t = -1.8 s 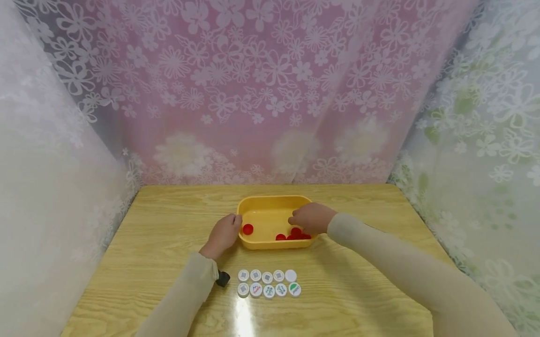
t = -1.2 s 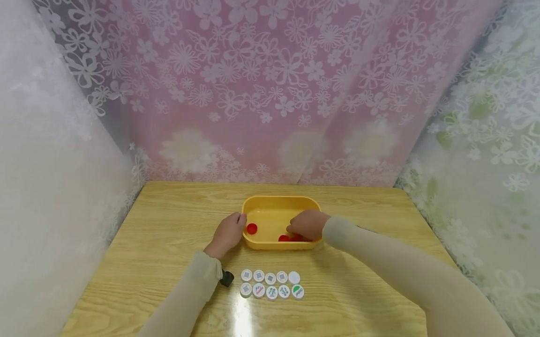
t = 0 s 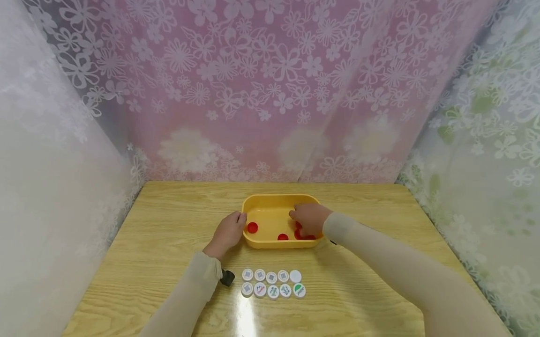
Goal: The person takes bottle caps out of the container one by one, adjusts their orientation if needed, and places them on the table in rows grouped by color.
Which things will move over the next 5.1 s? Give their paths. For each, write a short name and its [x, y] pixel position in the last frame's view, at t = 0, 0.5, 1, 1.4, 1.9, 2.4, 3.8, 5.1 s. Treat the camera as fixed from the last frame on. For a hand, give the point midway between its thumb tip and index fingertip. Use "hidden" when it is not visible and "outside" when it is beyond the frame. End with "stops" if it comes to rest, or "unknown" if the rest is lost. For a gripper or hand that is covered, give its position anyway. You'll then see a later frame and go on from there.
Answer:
red bottle cap: [299, 227] [298, 226] [296, 226] [296, 226] [296, 225] [295, 225] [250, 322] [246, 303]
right hand: [304, 228] [306, 227] [304, 226] [304, 227] [303, 226] [300, 226] [253, 322] [257, 306]

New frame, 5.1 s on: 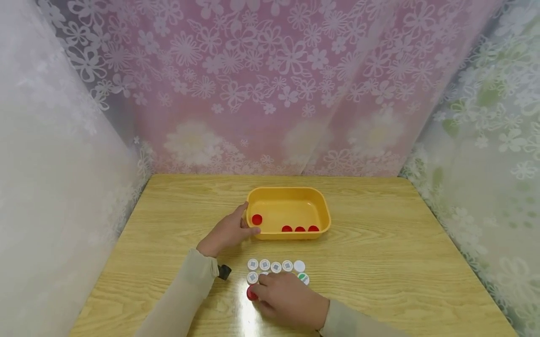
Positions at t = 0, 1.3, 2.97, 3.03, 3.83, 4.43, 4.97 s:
red bottle cap: [313, 228] hidden hidden [294, 222] [287, 214] [284, 219] [281, 225]
right hand: [263, 296] [321, 233] unknown

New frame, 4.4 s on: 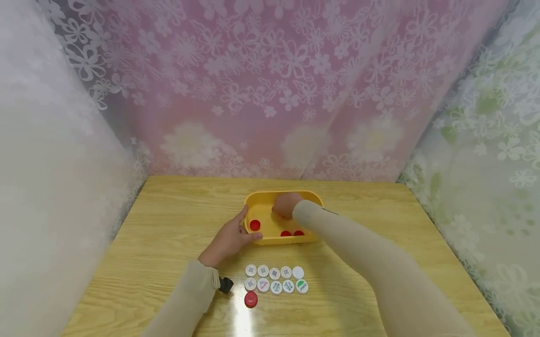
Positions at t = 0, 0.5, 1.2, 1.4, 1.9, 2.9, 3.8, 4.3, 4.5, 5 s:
red bottle cap: [284, 223] [281, 229] [267, 308] [268, 308] [267, 300] stops
right hand: [289, 212] [281, 233] [270, 310] [271, 310] [274, 306] [295, 233] [306, 230] [312, 226] stops

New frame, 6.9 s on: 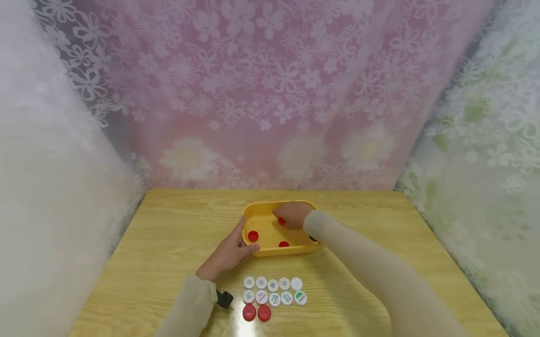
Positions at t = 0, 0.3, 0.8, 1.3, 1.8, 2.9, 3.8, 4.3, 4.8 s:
red bottle cap: [281, 222] [267, 223] [282, 298] [281, 324] [282, 320] [275, 312] stops
right hand: [287, 222] [269, 229] [285, 298] [286, 324] [287, 319] [285, 301] [263, 233] [257, 235] unknown

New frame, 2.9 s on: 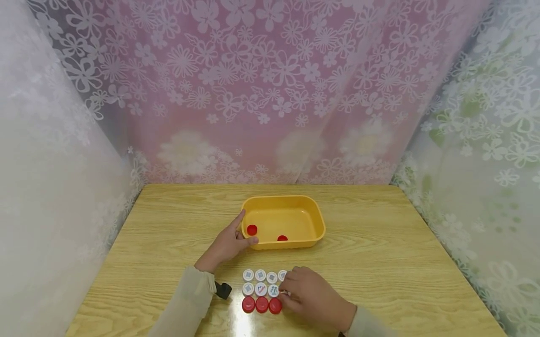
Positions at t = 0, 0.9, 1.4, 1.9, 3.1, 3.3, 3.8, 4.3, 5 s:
red bottle cap: [252, 229] [252, 229] [250, 231] hidden [277, 221] [274, 209] [294, 281] [298, 314] [292, 315]
right hand: [285, 294] [261, 228] [256, 230] unknown

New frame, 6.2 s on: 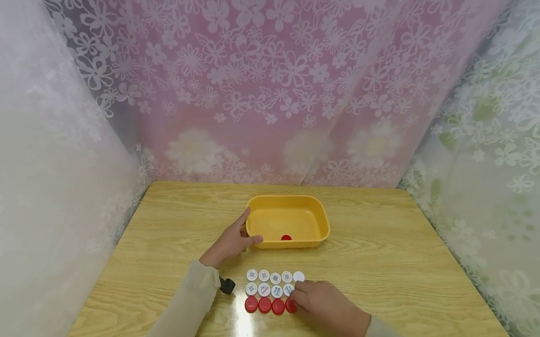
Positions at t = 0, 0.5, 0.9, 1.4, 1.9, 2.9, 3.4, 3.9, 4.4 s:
red bottle cap: [286, 238] [286, 238] [286, 238] hidden hidden [272, 228] [271, 219] [304, 272] hidden
right hand: [299, 302] [296, 229] [296, 223] [290, 238] [286, 233] [276, 228] [276, 223] [305, 274] unknown

